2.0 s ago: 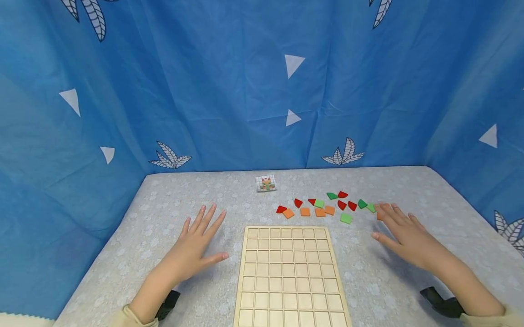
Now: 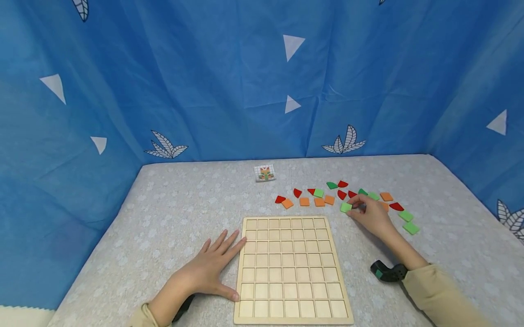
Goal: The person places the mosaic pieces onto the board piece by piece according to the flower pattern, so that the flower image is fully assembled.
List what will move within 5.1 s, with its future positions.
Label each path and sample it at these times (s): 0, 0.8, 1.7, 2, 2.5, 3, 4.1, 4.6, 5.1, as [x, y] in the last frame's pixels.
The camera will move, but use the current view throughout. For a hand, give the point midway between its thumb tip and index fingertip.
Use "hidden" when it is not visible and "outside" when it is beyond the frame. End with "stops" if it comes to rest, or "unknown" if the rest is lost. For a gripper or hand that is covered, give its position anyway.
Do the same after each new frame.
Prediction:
light green square tile: [346, 208] [327, 221] [296, 295] [294, 300] [294, 306] stops
right hand: [350, 209] [332, 222] [296, 296] [293, 301] [295, 308] [297, 287] [321, 191] stops

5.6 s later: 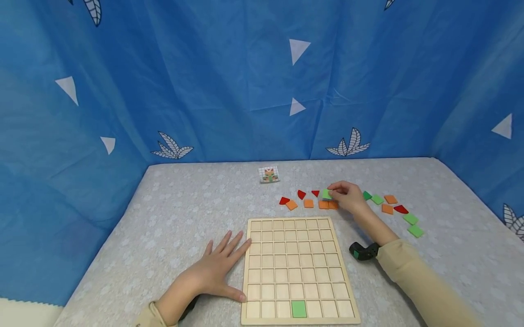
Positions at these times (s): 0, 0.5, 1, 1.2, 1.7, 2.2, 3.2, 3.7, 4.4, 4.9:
light green square tile: [327, 193] [322, 203] [305, 248] [300, 267] [296, 281] [296, 287] stops
right hand: [330, 192] [325, 201] [308, 246] [301, 266] [297, 281] [296, 287] [327, 235] [395, 206] [421, 223] [416, 231]

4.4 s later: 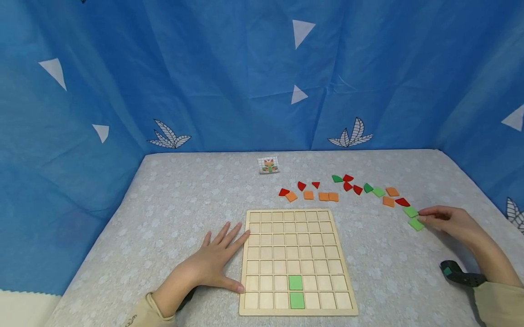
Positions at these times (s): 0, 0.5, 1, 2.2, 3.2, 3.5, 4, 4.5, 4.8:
light green square tile: [416, 223] [413, 221] [413, 223] [334, 225] [294, 266] stops
right hand: [422, 217] [417, 225] [418, 223] [339, 224] [295, 265] [295, 267] [294, 263] [313, 232] [330, 208]

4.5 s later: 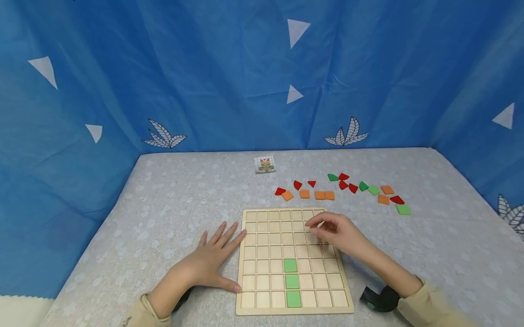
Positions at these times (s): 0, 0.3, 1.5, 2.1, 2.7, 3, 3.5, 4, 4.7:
orange square tile: [329, 195] [329, 195] [329, 197] [329, 197] [329, 205] [319, 225] [308, 253] [305, 270] [305, 277]
right hand: [309, 231] [326, 206] [332, 198] [332, 198] [332, 204] [323, 224] [309, 254] [307, 272] [306, 278]

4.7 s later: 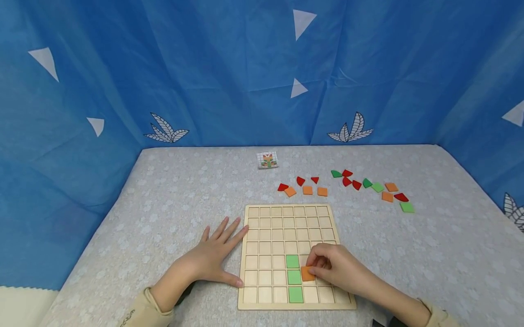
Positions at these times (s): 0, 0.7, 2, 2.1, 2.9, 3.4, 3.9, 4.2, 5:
orange square tile: [323, 192] [323, 192] [323, 194] [320, 197] [287, 260] [282, 270] [280, 277] stops
right hand: [308, 275] [323, 210] [326, 193] [324, 196] [289, 259] [285, 270] [281, 276] [282, 273] [297, 189]

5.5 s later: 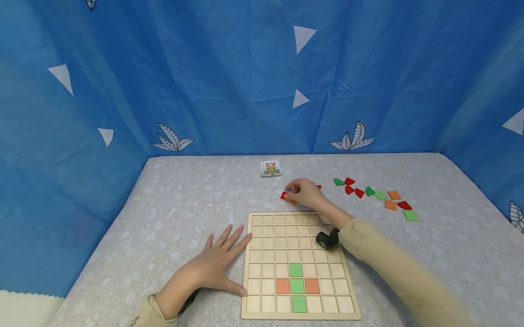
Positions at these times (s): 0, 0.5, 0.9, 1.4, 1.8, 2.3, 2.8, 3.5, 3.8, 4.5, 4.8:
red quarter-circle tile: [285, 195] [285, 194] [277, 197] [277, 195] [278, 196] [275, 203] [273, 227] [266, 274] [266, 280] [267, 285] [268, 285]
right hand: [285, 194] [285, 197] [277, 196] [275, 198] [278, 197] [275, 202] [269, 225] [264, 273] [263, 280] [262, 289] [263, 289]

